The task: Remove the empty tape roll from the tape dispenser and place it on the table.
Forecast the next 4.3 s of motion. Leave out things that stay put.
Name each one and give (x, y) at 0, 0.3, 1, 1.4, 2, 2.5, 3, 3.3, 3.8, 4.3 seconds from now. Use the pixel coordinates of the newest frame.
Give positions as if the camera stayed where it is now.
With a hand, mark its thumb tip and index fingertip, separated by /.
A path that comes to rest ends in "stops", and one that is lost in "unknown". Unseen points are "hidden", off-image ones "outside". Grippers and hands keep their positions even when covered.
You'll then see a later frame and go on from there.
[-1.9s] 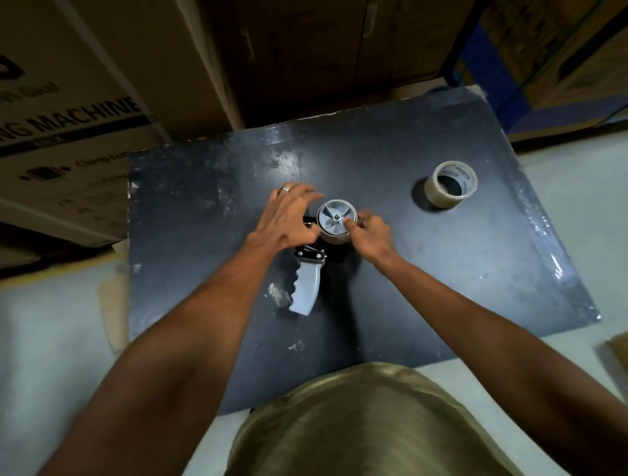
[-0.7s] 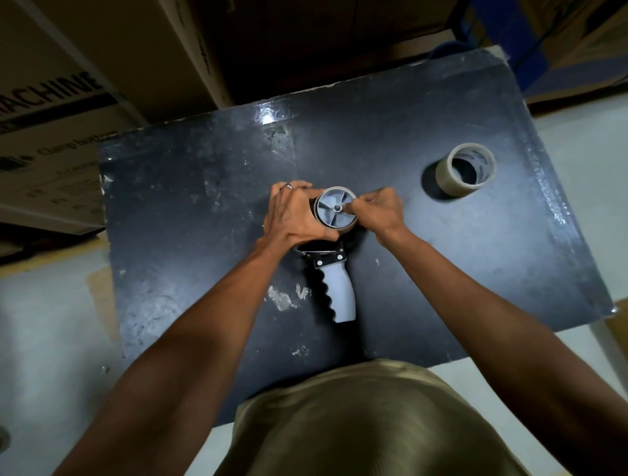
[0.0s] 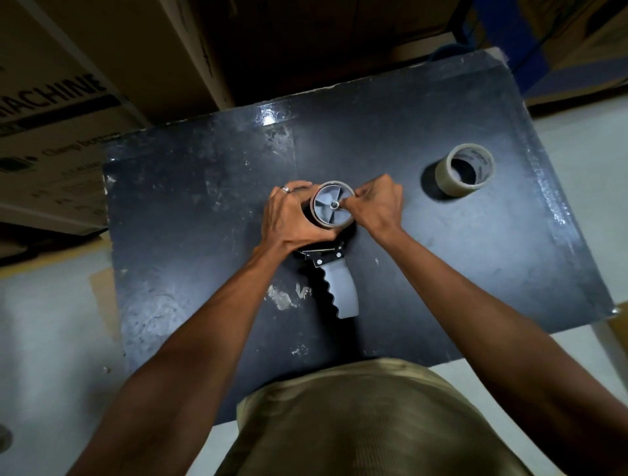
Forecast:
empty tape core with red inside: (334, 204) (334, 206) (335, 207) (336, 205) (336, 204) (330, 185) (357, 200) (403, 221) (512, 258) (522, 258)
left hand: (339, 231)/(328, 192) (339, 234)/(327, 181) (336, 234)/(326, 200) (335, 233)/(327, 198) (325, 223)/(317, 204) (333, 227)/(317, 202) (328, 231)/(319, 181) (320, 228)/(326, 198) (372, 271)/(381, 253) (363, 286)/(374, 270)
right hand: (345, 202)/(359, 212) (341, 203)/(363, 216) (356, 210)/(361, 218) (345, 205)/(362, 217) (324, 229)/(338, 192) (322, 210)/(333, 172) (341, 225)/(360, 186) (384, 241)/(410, 210) (481, 263)/(512, 250) (487, 258)/(551, 247)

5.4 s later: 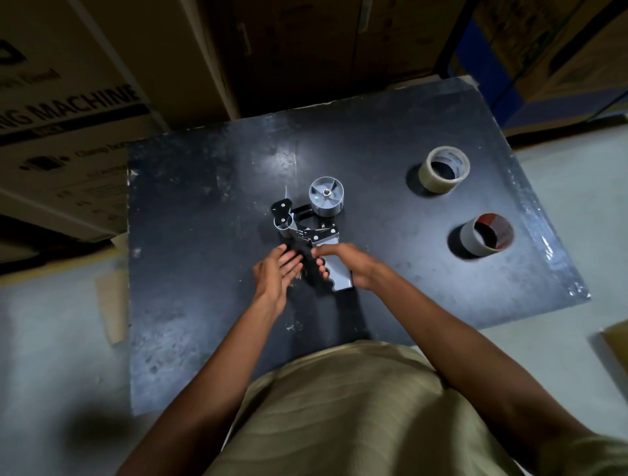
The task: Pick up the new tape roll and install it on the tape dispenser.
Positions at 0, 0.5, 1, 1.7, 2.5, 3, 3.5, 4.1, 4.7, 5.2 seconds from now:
tape dispenser with grey handle: (318, 228) (331, 197) (334, 190) (351, 175) (335, 211) (332, 221) (334, 221) (345, 221) stops
full roll of tan tape: (444, 169) (444, 169) (444, 169) (444, 169) (444, 169) (444, 169) (444, 169) (446, 168) (416, 175) (387, 170)
left hand: (283, 251)/(288, 249) (289, 203)/(302, 213) (303, 186)/(308, 203) (320, 184)/(322, 197) (271, 236)/(284, 240) (274, 237)/(293, 240) (291, 226)/(315, 233) (386, 181)/(408, 197) (428, 185)/(409, 139) (388, 146)/(396, 166)
right hand: (310, 257)/(312, 258) (318, 228)/(326, 230) (321, 225)/(329, 225) (335, 203)/(342, 210) (329, 246)/(333, 248) (327, 253)/(330, 257) (338, 244)/(334, 259) (441, 184)/(447, 170) (428, 161)/(417, 176) (408, 175)/(397, 176)

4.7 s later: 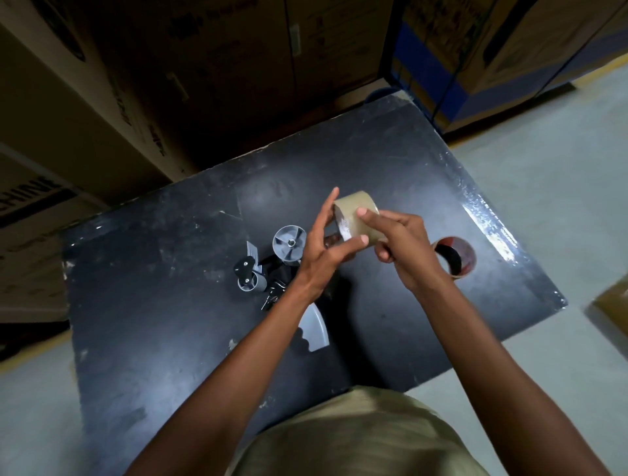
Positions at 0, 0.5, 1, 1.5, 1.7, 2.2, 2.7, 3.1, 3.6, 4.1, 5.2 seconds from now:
full roll of tan tape: (359, 218) (321, 231) (323, 242) (324, 243) (329, 247) (328, 251) (325, 252) (330, 261) (332, 273) (324, 267) (315, 272)
left hand: (368, 237)/(340, 189) (311, 213)/(329, 223) (316, 234)/(314, 215) (330, 260)/(304, 209) (338, 284)/(304, 208) (330, 268)/(304, 216) (334, 277)/(300, 218) (326, 298)/(309, 221) (325, 304)/(297, 220) (334, 298)/(307, 230) (326, 304)/(298, 240)
right hand: (362, 211)/(357, 225) (336, 243)/(327, 242) (334, 239)/(319, 230) (337, 235)/(339, 255) (333, 223)/(357, 263) (333, 231)/(315, 245) (334, 237)/(315, 250) (339, 236)/(322, 249) (324, 228)/(322, 244) (326, 242)/(312, 263) (322, 226)/(300, 267)

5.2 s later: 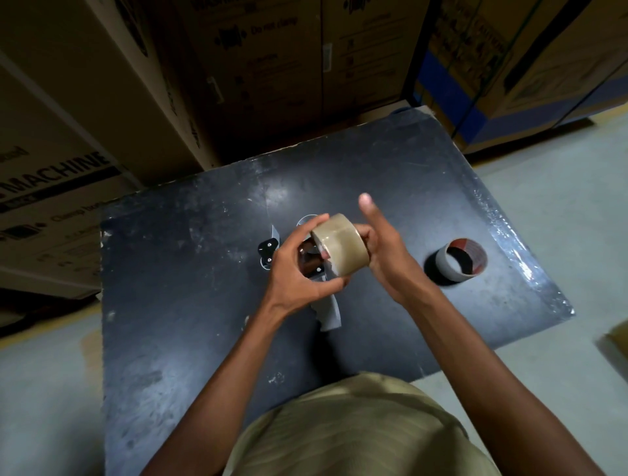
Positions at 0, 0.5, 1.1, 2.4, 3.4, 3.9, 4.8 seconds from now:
full roll of tan tape: (339, 245) (323, 252) (326, 259) (312, 223) (313, 223) (309, 227) (313, 229)
left hand: (345, 280)/(324, 220) (324, 239)/(319, 224) (309, 234)/(309, 241) (297, 252)/(293, 205) (312, 245)/(305, 203) (307, 251)/(298, 213) (312, 251)/(304, 212)
right hand: (351, 203)/(325, 243) (327, 265)/(314, 246) (326, 266)/(315, 250) (319, 253)/(310, 239) (315, 242)/(318, 212) (308, 243)/(316, 217) (314, 248)/(318, 216)

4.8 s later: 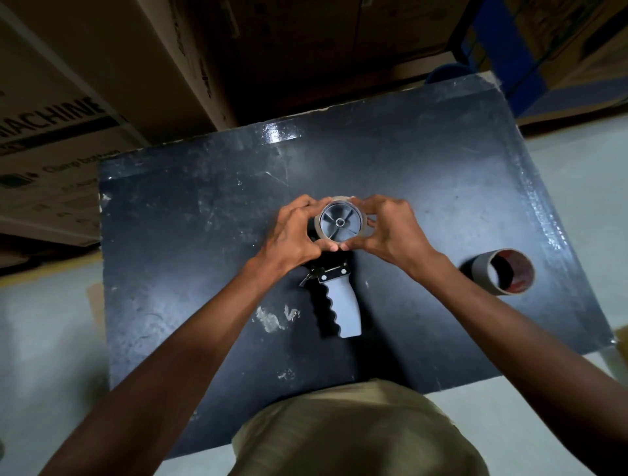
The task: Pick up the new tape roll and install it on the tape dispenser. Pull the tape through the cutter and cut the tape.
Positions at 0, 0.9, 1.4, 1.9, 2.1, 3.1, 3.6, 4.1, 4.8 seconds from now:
full roll of tan tape: (341, 222) (341, 224) (341, 224) (340, 226) (340, 226) (330, 226) stops
left hand: (338, 249)/(333, 201) (338, 248)/(329, 201) (339, 250)/(334, 202) (312, 256)/(305, 231) (322, 253)/(310, 238) (309, 258)/(304, 259) (301, 276)/(300, 279) (284, 286)/(285, 290) (270, 290)/(270, 292)
right hand: (341, 247)/(348, 207) (341, 250)/(345, 201) (341, 253)/(349, 204) (350, 243)/(369, 218) (352, 259)/(361, 256) (326, 291)/(339, 299) (326, 292)/(337, 296) (327, 290)/(337, 294) (325, 286)/(341, 283)

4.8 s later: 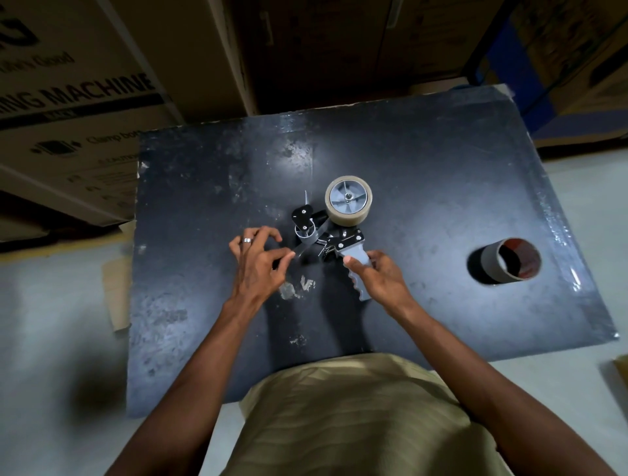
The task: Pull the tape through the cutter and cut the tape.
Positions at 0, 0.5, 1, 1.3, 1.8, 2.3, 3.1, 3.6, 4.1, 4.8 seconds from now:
tape dispenser with grey handle: (341, 237) (338, 238) (338, 239) (336, 240) (337, 237) (349, 235) (372, 254) (365, 260) (364, 264) (375, 299)
full roll of tan tape: (348, 200) (346, 199) (346, 200) (344, 199) (345, 202) (362, 197) (383, 217) (370, 222) (366, 228) (374, 261)
left hand: (291, 256)/(291, 259) (290, 255)/(287, 257) (288, 254)/(286, 255) (289, 256)/(285, 255) (300, 257)/(288, 239) (309, 250)/(300, 236) (341, 272)/(342, 235) (335, 277)/(336, 236) (335, 279)/(339, 235) (336, 281)/(348, 221)
right hand: (343, 257)/(357, 259) (319, 256)/(323, 242) (315, 245)/(325, 241) (320, 254)/(326, 231) (337, 262)/(337, 268) (346, 264)/(351, 264) (366, 279)/(375, 287) (363, 282)/(372, 290) (362, 287)/(373, 299) (370, 322)/(380, 332)

